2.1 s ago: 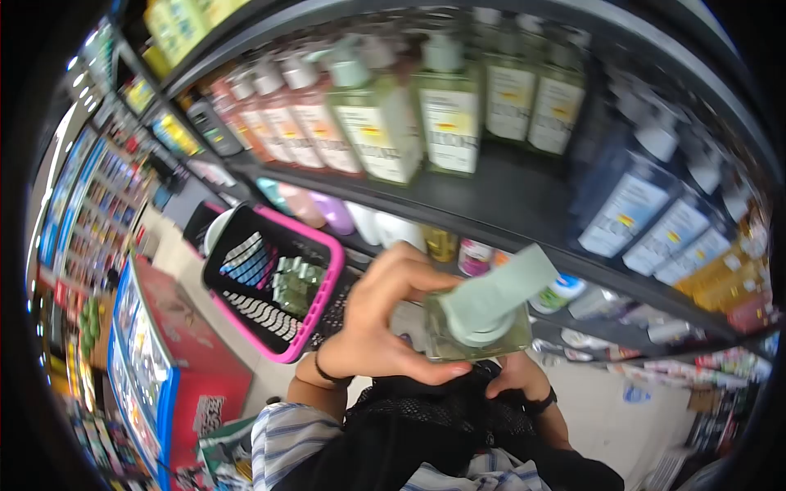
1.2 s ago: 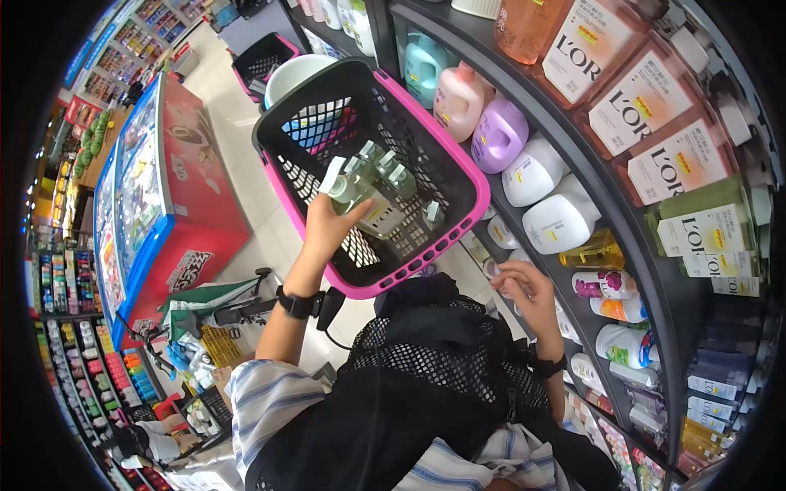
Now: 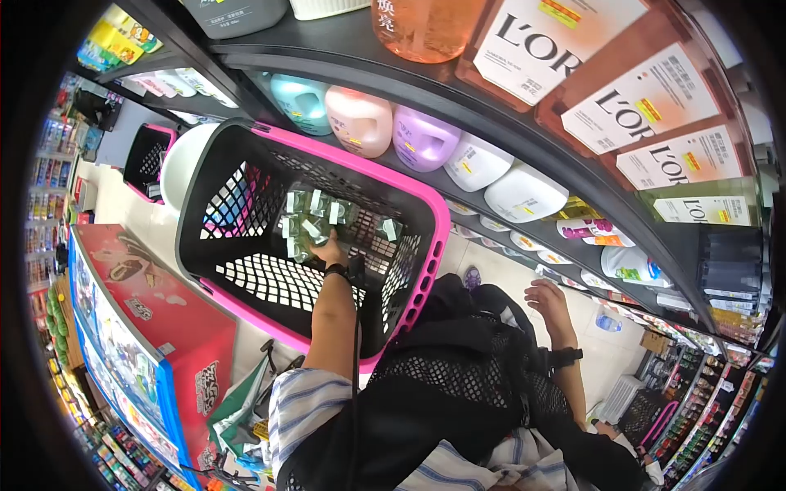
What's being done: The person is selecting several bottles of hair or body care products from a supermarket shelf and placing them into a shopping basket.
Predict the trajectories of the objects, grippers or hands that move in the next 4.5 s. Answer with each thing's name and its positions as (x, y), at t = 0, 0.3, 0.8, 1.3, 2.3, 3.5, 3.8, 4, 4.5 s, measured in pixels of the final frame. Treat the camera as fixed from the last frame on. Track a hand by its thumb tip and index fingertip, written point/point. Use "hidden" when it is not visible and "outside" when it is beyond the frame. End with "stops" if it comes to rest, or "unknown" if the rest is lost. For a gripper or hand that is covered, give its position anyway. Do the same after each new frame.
green L'Oreal pump bottle: (725, 198) (725, 198) (725, 198) (725, 198) (717, 272) (329, 239) (332, 240) (336, 240) (339, 237)
left hand: (330, 233)/(313, 236) (342, 246)/(342, 237) (369, 235)/(347, 242) (723, 260)/(749, 249) (721, 305)/(751, 290) (339, 236)/(318, 233) (343, 238)/(321, 236) (344, 237)/(327, 241) (356, 244)/(359, 240)
right hand: (541, 286)/(533, 284) (508, 314)/(496, 312) (542, 304)/(534, 306) (611, 316)/(607, 306) (597, 328)/(592, 316) (527, 301)/(523, 292) (524, 309)/(519, 304) (522, 315)/(518, 310) (523, 302)/(520, 298)

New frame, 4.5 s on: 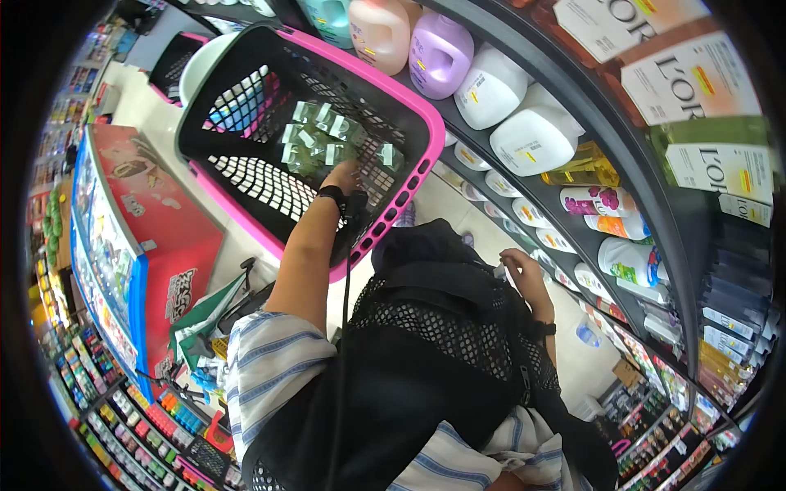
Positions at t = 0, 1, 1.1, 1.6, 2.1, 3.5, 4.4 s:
green L'Oreal pump bottle: (754, 210) (754, 210) (754, 210) (752, 215) (733, 263) (310, 172) hidden
left hand: (352, 166)/(358, 163) (740, 315)/(752, 301) (755, 289)/(772, 263) unknown
right hand: (506, 260)/(503, 255) (558, 288)/(557, 280) (560, 294)/(559, 285) (567, 304)/(565, 298) (559, 296)/(557, 289) (501, 260)/(499, 255) (528, 249)/(525, 239)

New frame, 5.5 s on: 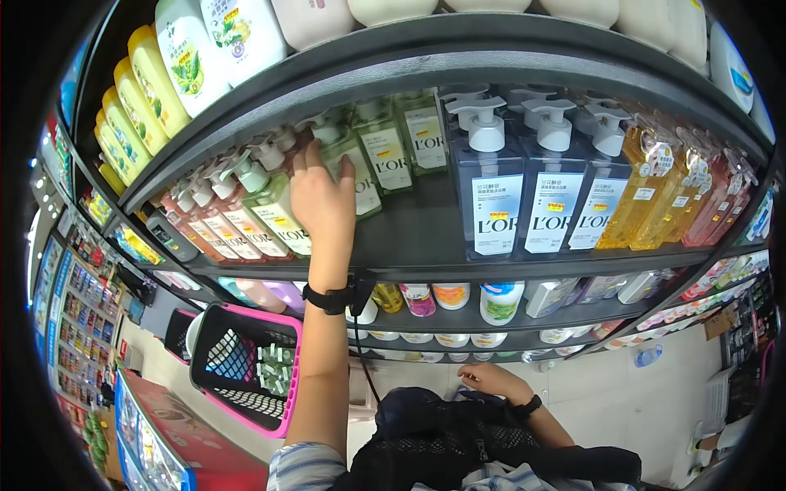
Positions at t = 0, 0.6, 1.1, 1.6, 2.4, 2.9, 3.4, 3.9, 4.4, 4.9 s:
green L'Oreal pump bottle: (349, 172) (349, 197) (219, 340) (206, 353) (261, 378) (260, 382) (266, 387) hidden hidden hidden
left hand: (348, 162)/(320, 145) (353, 214)/(325, 184) (199, 352)/(174, 332) (205, 352)/(193, 348) (262, 375)/(258, 380) (261, 375)/(255, 375) (268, 396)/(269, 387) (198, 324)/(186, 317) (372, 175)/(348, 132) (395, 148)/(358, 115)
right hand: (463, 381)/(461, 376) (454, 381)/(453, 375) (413, 369)/(411, 364) (365, 371)/(366, 367) (434, 411)/(437, 413) (415, 401)/(422, 402) (418, 392)/(424, 396) (445, 380)/(444, 379) (511, 379)/(509, 381) (508, 399)/(509, 401)

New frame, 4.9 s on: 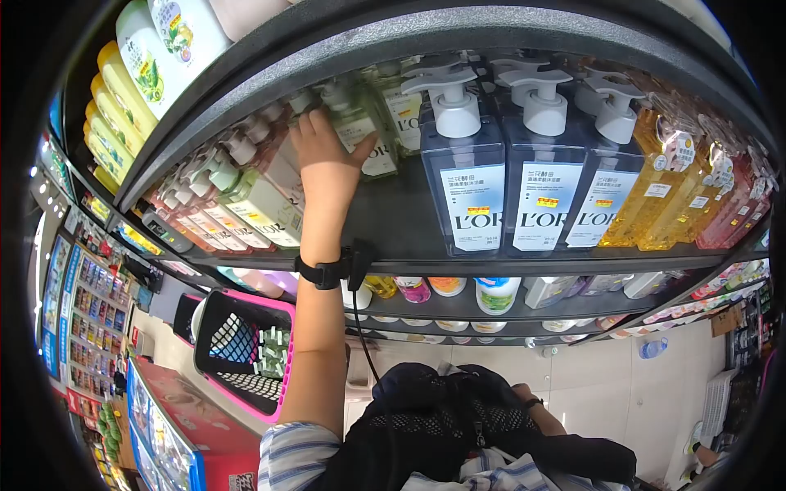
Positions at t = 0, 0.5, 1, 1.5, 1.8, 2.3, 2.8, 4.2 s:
green L'Oreal pump bottle: (364, 137) (349, 194) (209, 347) (220, 348) (241, 351) (263, 357) (264, 356) hidden
left hand: (369, 133)/(325, 101) (361, 214)/(319, 182) (206, 350)/(186, 343) (213, 342)/(207, 348) (235, 345)/(229, 348) (262, 354)/(257, 355) (260, 354)/(260, 351) (336, 120)/(297, 110)
right hand: (506, 389)/(506, 391) (509, 375)/(505, 376) (491, 376)/(491, 378) (436, 362)/(436, 364) (435, 394)/(434, 396) (438, 408)/(442, 409) (342, 336)/(337, 336) (512, 427)/(523, 437)

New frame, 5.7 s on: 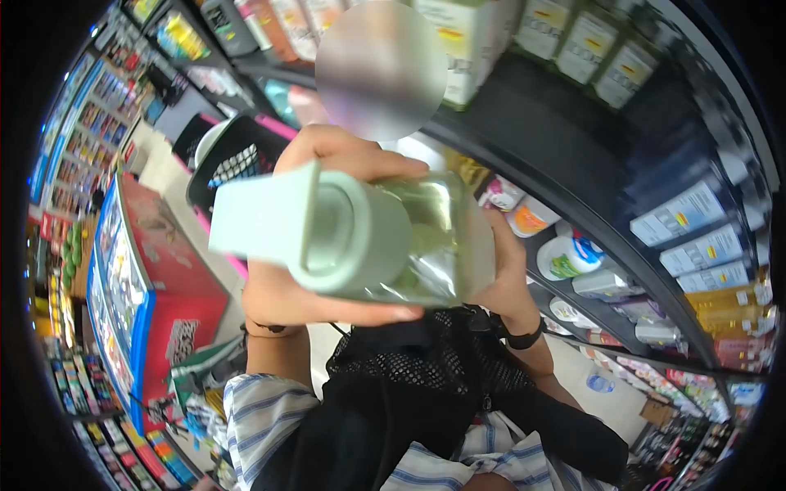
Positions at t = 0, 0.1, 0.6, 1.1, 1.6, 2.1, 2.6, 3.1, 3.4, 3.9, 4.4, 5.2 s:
green L'Oreal pump bottle: (411, 239) (345, 211) (254, 193) (305, 211) (318, 216) (320, 225) hidden hidden hidden hidden hidden hidden
green L'Oreal pump bottle: (457, 43) (457, 43) (457, 43) (457, 43) (457, 43) (457, 43) (457, 43) (457, 43) (449, 33) (478, 179) hidden hidden
left hand: (421, 304)/(405, 177) (340, 261)/(320, 148) (258, 202)/(243, 182) (316, 216)/(306, 204) (326, 217)/(316, 211) (327, 231)/(318, 217) (285, 196)/(279, 209) (460, 46)/outside (496, 37)/outside (529, 224)/(456, 112) (538, 276)/(513, 184) (575, 284)/(585, 224)
right hand: (437, 295)/(456, 214) (391, 275)/(408, 209) (344, 176)/(341, 166) (374, 194)/(372, 193) (387, 215)/(385, 214) (390, 214)/(388, 211) (433, 230)/(431, 225) (481, 264)/(479, 258) (506, 277)/(503, 270) (537, 306)/(553, 256) (507, 320)/(470, 266) (446, 242)/(439, 222)

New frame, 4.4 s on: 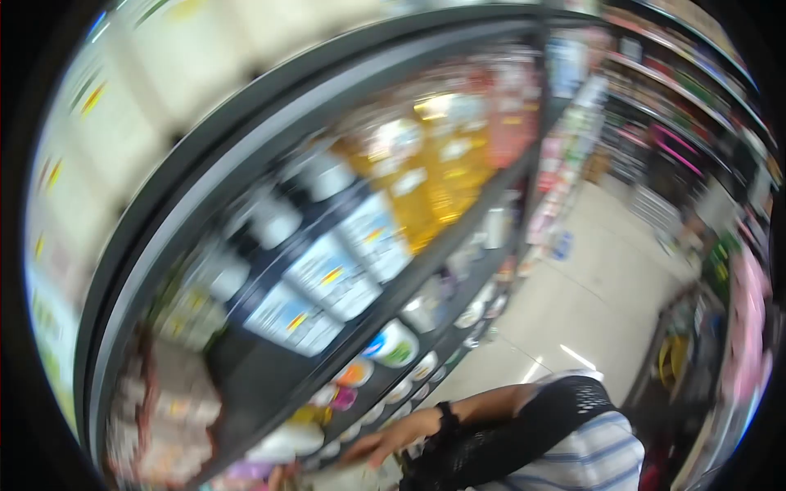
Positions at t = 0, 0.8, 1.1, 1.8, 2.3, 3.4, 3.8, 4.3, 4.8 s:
left hand: (317, 465)/(269, 445) (344, 426)/(308, 395) (319, 433)/(293, 408) (270, 452)/(256, 439) outside outside outside outside outside
right hand: (371, 469)/(340, 467) (330, 467)/(323, 457) (315, 473)/(311, 464) (298, 487)/(298, 483) outside (313, 483)/(317, 486) (334, 478)/(335, 481) (333, 469)/(333, 472) (331, 465)/(330, 467)

